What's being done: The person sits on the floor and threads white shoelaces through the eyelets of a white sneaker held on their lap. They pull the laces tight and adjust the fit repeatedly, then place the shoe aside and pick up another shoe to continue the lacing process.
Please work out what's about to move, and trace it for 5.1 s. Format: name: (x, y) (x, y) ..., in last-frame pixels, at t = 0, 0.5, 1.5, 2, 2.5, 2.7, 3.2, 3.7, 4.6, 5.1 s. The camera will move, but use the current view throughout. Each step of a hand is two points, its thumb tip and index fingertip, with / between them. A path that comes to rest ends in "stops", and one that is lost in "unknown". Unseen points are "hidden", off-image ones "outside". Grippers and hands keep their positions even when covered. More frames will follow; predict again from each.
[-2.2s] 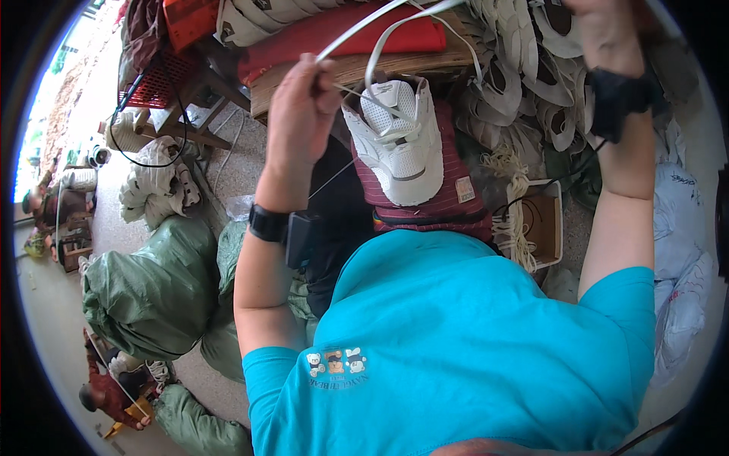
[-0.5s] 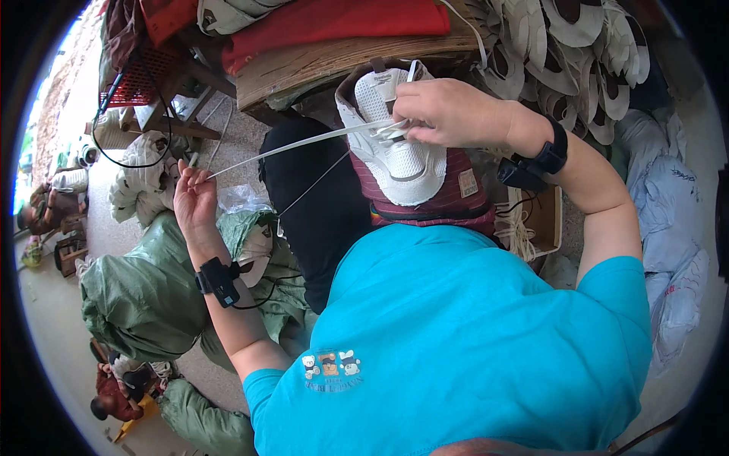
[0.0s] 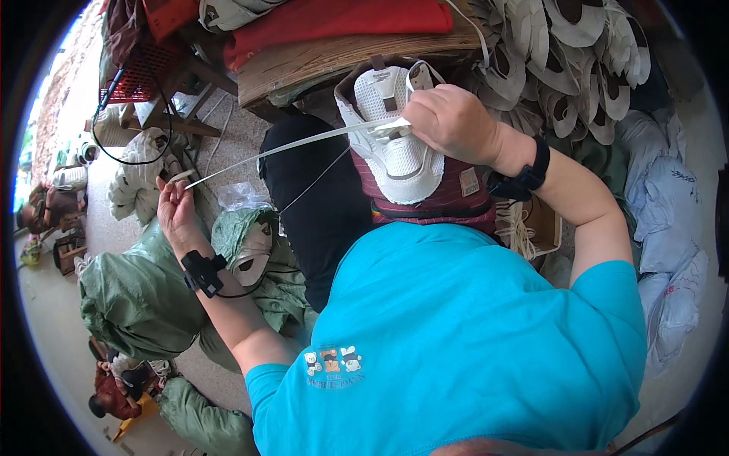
white shoelace: (367, 127) (386, 121) (394, 125) (398, 125) (395, 127) (395, 127) (393, 128) (399, 120) (396, 126) (401, 127)
left hand: (165, 186)/(159, 177) (165, 187)/(164, 179) (362, 132)/(361, 137) (370, 125)/(362, 125) (357, 134)/(362, 116) (360, 140)/(361, 123) (371, 113)/(361, 116) (366, 61)/(372, 82) (361, 94)/(374, 95) (376, 104)/(382, 101)
right hand: (417, 126)/(417, 118) (460, 84)/(452, 83) (482, 125)/(478, 118) (547, 106)/(542, 99) (431, 113)/(433, 117) (425, 111)/(433, 113) (424, 115)/(421, 105) (436, 105)/(425, 88) (410, 91)/(408, 85) (415, 99)/(413, 95)

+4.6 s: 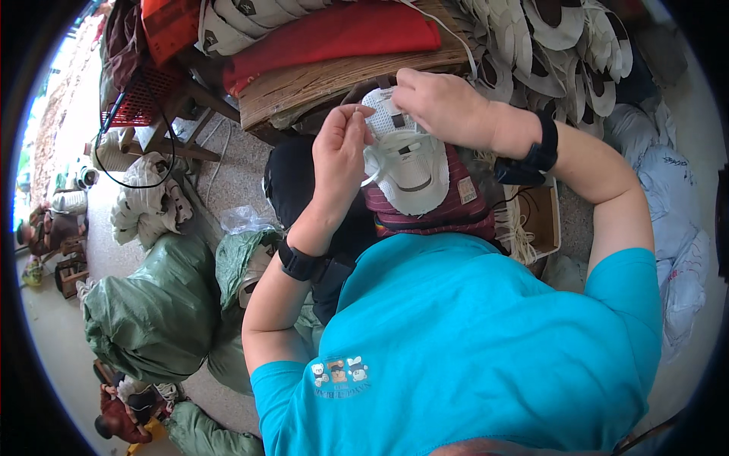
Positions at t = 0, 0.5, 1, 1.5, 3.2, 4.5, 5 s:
white shoelace: (395, 141) (400, 142) (399, 142) (399, 142) (390, 143) (412, 133) (405, 134)
left hand: (361, 112)/(373, 113) (375, 121)/(381, 119) (376, 122)/(380, 120) (377, 121)/(381, 119) (337, 122)/(350, 114) (385, 119)/(386, 94) (385, 129)/(386, 112)
right hand: (407, 108)/(405, 102) (412, 114)/(410, 111) (413, 119)/(410, 111) (409, 116)/(407, 109) (352, 106)/(346, 100) (387, 75)/(380, 69) (421, 124)/(412, 114)

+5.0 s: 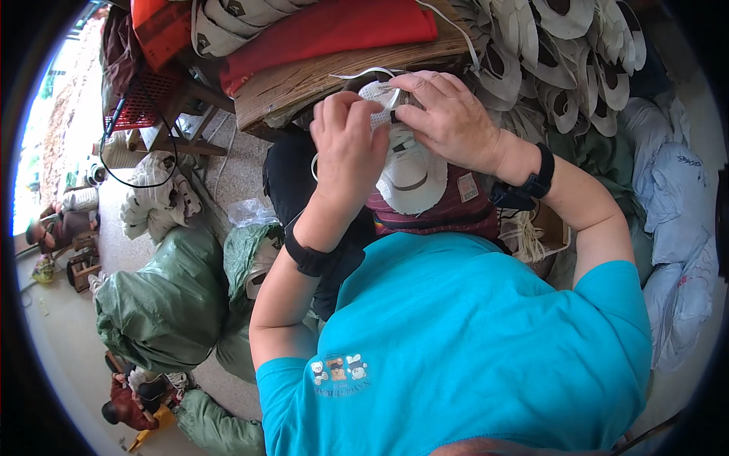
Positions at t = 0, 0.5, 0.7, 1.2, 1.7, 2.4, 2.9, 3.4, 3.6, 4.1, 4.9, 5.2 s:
white shoelace: (399, 131) (403, 131) (404, 134) (401, 133) (405, 132) (392, 132) (389, 130) (383, 125) (388, 125) (396, 121) (391, 128) (383, 129)
left hand: (378, 127)/(378, 109) (386, 124)/(381, 120) (388, 123)/(385, 118) (386, 124)/(383, 119) (388, 118)/(385, 115) (318, 99)/(317, 98) (352, 163)/(346, 150) (344, 132)/(333, 136) (343, 125)/(333, 135) (355, 139)/(346, 134) (322, 126)/(319, 120) (306, 126)/(304, 122)
right hand: (416, 120)/(406, 110) (424, 120)/(421, 109) (416, 120)/(413, 106) (408, 117)/(411, 104) (407, 116)/(411, 104) (471, 66)/(470, 58) (440, 89)/(433, 76) (405, 104)/(405, 99) (415, 96)/(413, 95) (480, 54)/(475, 46) (417, 114)/(423, 114) (407, 109)/(405, 99)

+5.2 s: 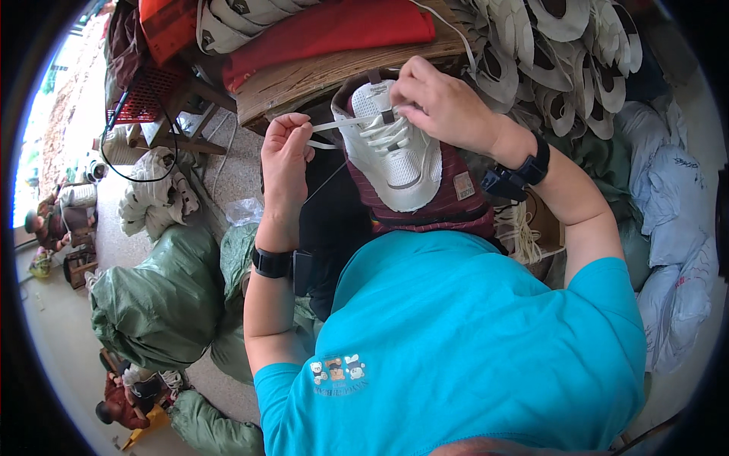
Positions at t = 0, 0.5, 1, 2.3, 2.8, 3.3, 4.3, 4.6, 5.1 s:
left hand: (306, 122)/(304, 118) (331, 134)/(327, 134) (337, 138)/(332, 140) (340, 136)/(335, 137) (314, 145)/(314, 138) (278, 141)/(280, 128) (236, 160)/(231, 146) (327, 125)/(338, 119) (349, 130)/(356, 136)
right hand: (405, 106)/(403, 97) (406, 112)/(407, 99) (415, 119)/(419, 107) (408, 113)/(406, 106) (432, 95)/(442, 94) (497, 74)/(496, 68) (505, 84)/(499, 69) (419, 103)/(417, 105) (412, 109)/(410, 100)

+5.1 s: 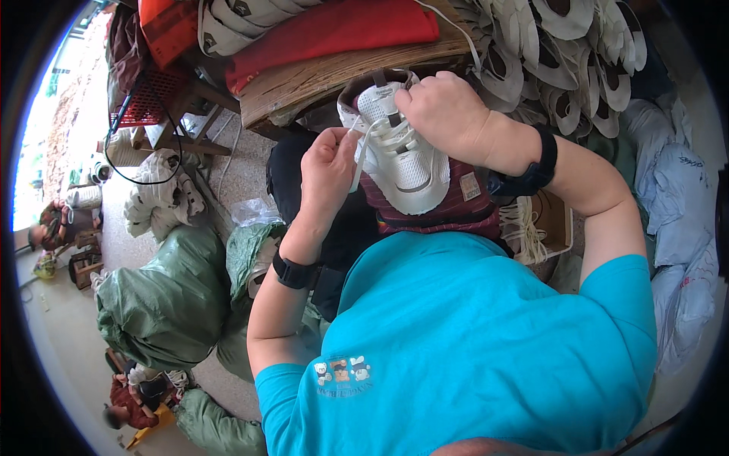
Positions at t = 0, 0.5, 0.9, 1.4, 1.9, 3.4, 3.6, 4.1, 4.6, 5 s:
left hand: (354, 131)/(361, 137) (359, 136)/(362, 144) (357, 137)/(354, 144) (357, 134)/(360, 115) (360, 123)/(358, 125) (259, 115)/(273, 116) (283, 111)/(300, 102) (338, 128)/(344, 132) (345, 130)/(347, 137) (345, 121)/(336, 107)
right hand: (417, 109)/(415, 101) (423, 108)/(401, 88) (419, 110)/(401, 96) (425, 99)/(407, 95) (402, 101)/(413, 106) (463, 22)/(456, 12) (433, 76)/(424, 68) (421, 97)/(421, 94) (416, 94)/(399, 77) (419, 93)/(407, 84)

